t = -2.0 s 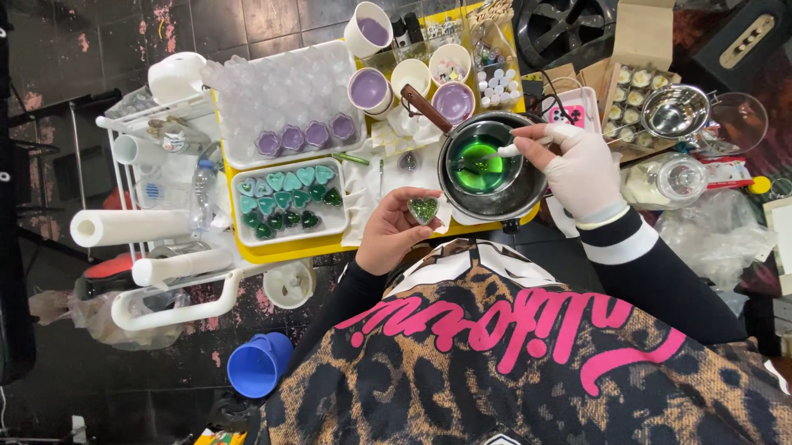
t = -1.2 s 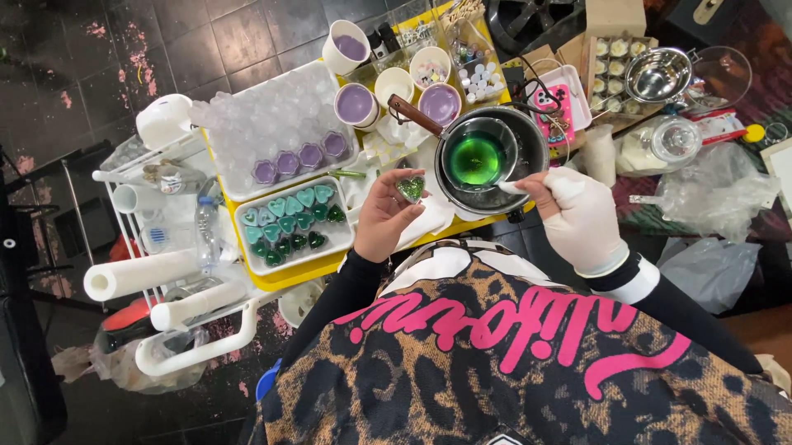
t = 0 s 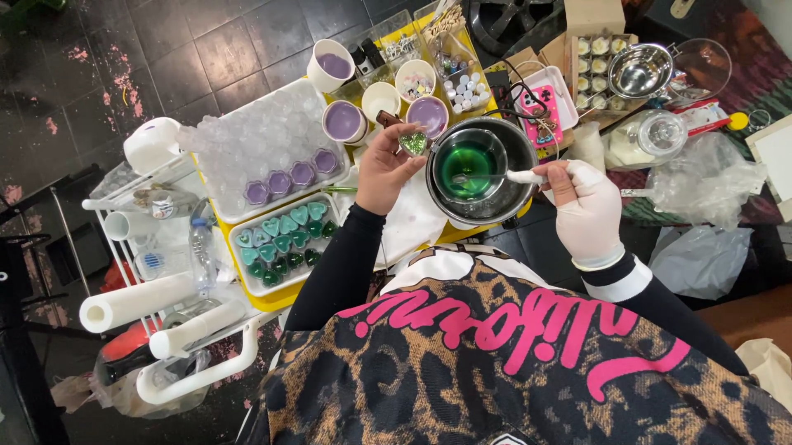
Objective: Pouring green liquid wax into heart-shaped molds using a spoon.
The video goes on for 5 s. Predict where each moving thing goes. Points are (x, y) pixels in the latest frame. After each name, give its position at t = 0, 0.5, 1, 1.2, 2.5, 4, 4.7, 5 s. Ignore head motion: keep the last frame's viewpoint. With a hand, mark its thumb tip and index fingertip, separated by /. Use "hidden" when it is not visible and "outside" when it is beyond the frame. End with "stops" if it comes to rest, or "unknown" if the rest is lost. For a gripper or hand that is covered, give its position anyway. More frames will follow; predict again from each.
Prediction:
green glittery heart-shaped mold: (413, 143) (409, 149) (409, 144) (409, 142) (398, 164) (430, 191) (428, 191) (416, 199)
metal spoon with white handle: (507, 177) (507, 165) (512, 163) (510, 162) (500, 172) (498, 161) (507, 155) (498, 142)
left hand: (423, 161)/(414, 128) (419, 166)/(408, 133) (418, 159)/(407, 127) (418, 158)/(407, 126) (413, 182)/(397, 153) (446, 210)/(426, 177) (444, 211)/(418, 181) (433, 218)/(409, 191)
right hand: (551, 168)/(539, 172) (553, 161)/(541, 165) (558, 157)/(545, 161) (557, 157)/(544, 161) (538, 148)/(527, 158) (565, 128)/(547, 145) (582, 129)/(568, 150) (543, 102)/(535, 117)

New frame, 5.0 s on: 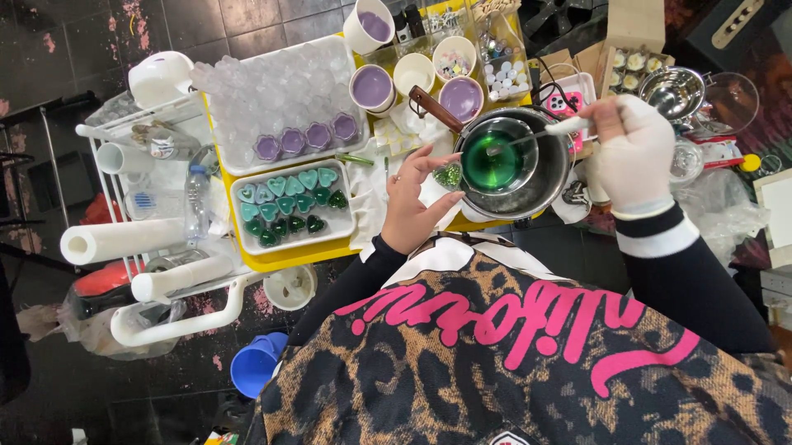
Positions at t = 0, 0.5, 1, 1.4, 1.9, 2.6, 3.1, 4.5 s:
green glittery heart-shaped mold: (448, 176) (435, 182) (449, 173) (463, 168) (465, 169) (445, 177) (438, 179) (470, 177)
metal spoon with white handle: (543, 132) (520, 140) (536, 121) (548, 114) (529, 138) (532, 109) (516, 130) (526, 135)
left hand: (460, 198)/(443, 166) (445, 205)/(428, 172) (456, 196)/(443, 162) (468, 192)/(456, 156) (472, 193)/(458, 155) (451, 200)/(436, 165) (445, 201)/(430, 167) (476, 201)/(464, 163)
right hand: (600, 98)/(586, 113) (556, 92)/(544, 110) (586, 70)/(568, 90) (615, 50)/(594, 79) (591, 99)/(578, 120) (568, 72)/(561, 86) (545, 76)/(537, 97) (572, 90)/(565, 108)

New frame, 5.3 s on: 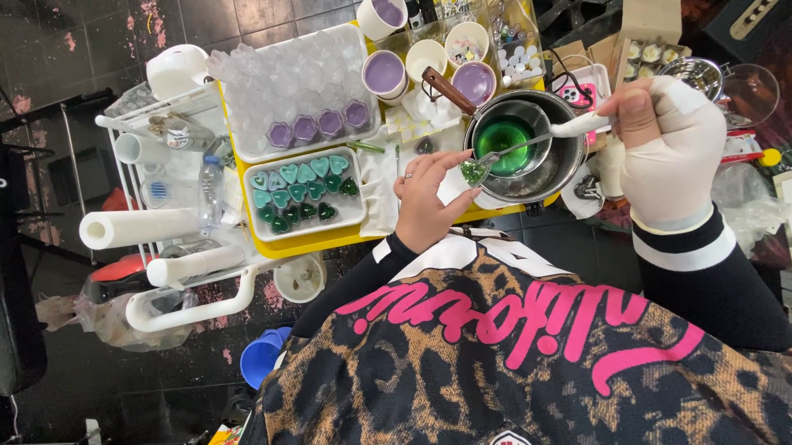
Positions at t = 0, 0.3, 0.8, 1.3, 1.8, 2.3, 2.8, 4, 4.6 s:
metal spoon with white handle: (549, 135) (558, 133) (578, 127) (573, 127) (564, 131) (539, 106) (526, 124) (561, 128) (548, 138)
right hand: (627, 92)/(606, 119) (648, 86)/(622, 114) (667, 86)/(638, 114) (654, 89)/(627, 114) (634, 94)/(612, 113) (584, 71)/(573, 85) (558, 71)/(550, 87) (636, 58)/(613, 88) (616, 96)/(604, 118)

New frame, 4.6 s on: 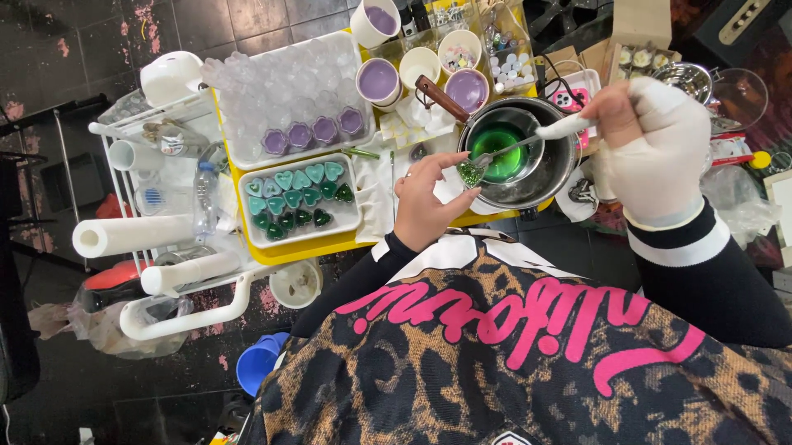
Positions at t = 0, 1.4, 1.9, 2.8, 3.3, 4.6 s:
metal spoon with white handle: (536, 136) (526, 129) (549, 111) (539, 138) (532, 112) (557, 129)
right hand: (601, 94)/(590, 116) (563, 72)/(552, 94) (615, 43)/(599, 75) (607, 102)/(601, 122) (573, 70)/(566, 87) (634, 59)/(613, 92)

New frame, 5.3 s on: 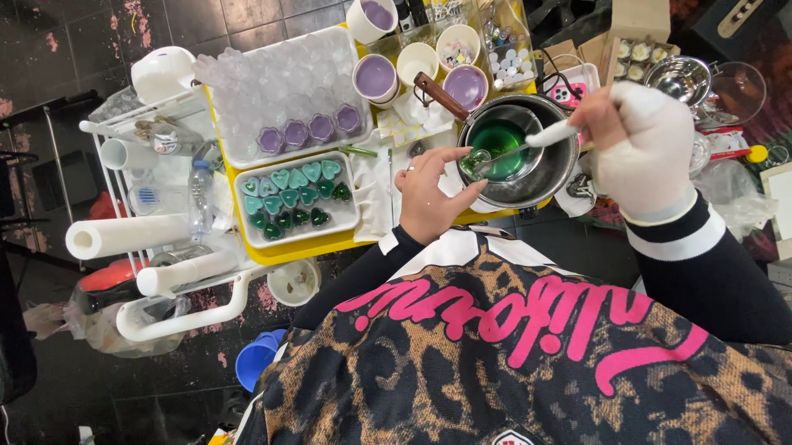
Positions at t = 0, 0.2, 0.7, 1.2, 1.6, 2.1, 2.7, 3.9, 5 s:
green glittery heart-shaped mold: (475, 163) (473, 163) (462, 165) (458, 167) (466, 167) (482, 168) (478, 168) (466, 168) (466, 171)
metal spoon with white handle: (527, 145) (524, 153) (553, 112) (528, 132) (541, 121) (555, 119) (532, 135) (526, 121) (526, 126)
left hand: (482, 189)/(468, 155) (480, 188)/(466, 154) (471, 189)/(454, 156) (467, 191)/(452, 157) (472, 191)/(459, 156) (485, 192)/(453, 130) (483, 193)/(448, 132) (471, 193)/(456, 159) (472, 195)/(457, 161)
right hand: (588, 98)/(582, 123) (576, 134)/(581, 146) (622, 61)/(605, 89) (575, 73)/(562, 96) (604, 61)/(588, 90) (644, 48)/(620, 86) (608, 93)/(594, 117) (568, 64)/(557, 87) (598, 56)/(580, 88)

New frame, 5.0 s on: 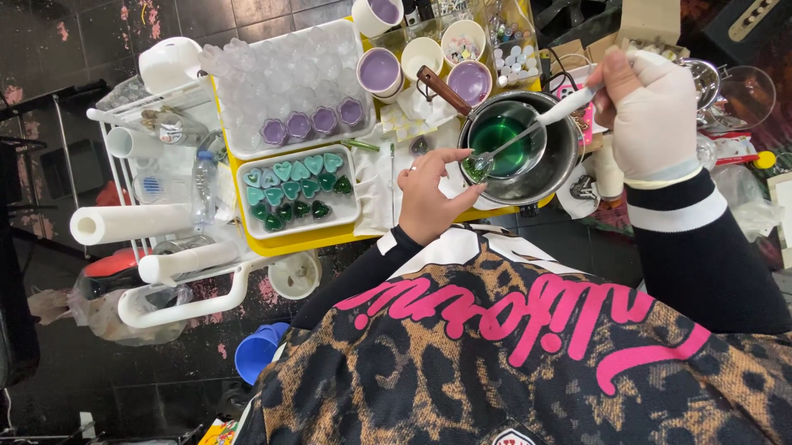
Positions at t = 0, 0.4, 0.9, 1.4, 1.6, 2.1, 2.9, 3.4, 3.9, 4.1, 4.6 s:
metal spoon with white handle: (540, 122) (530, 134) (542, 130) (537, 135) (540, 137) (542, 105) (537, 113) (541, 115) (536, 134) (547, 123) (533, 100)
right hand: (617, 51)/(597, 85) (614, 87)/(595, 112) (625, 85)/(606, 115) (613, 89)/(595, 116) (620, 91)/(601, 118) (603, 66)/(588, 88) (595, 51)/(580, 78) (626, 37)/(603, 78) (622, 89)/(603, 115) (642, 76)/(620, 99) (586, 61)/(574, 76)

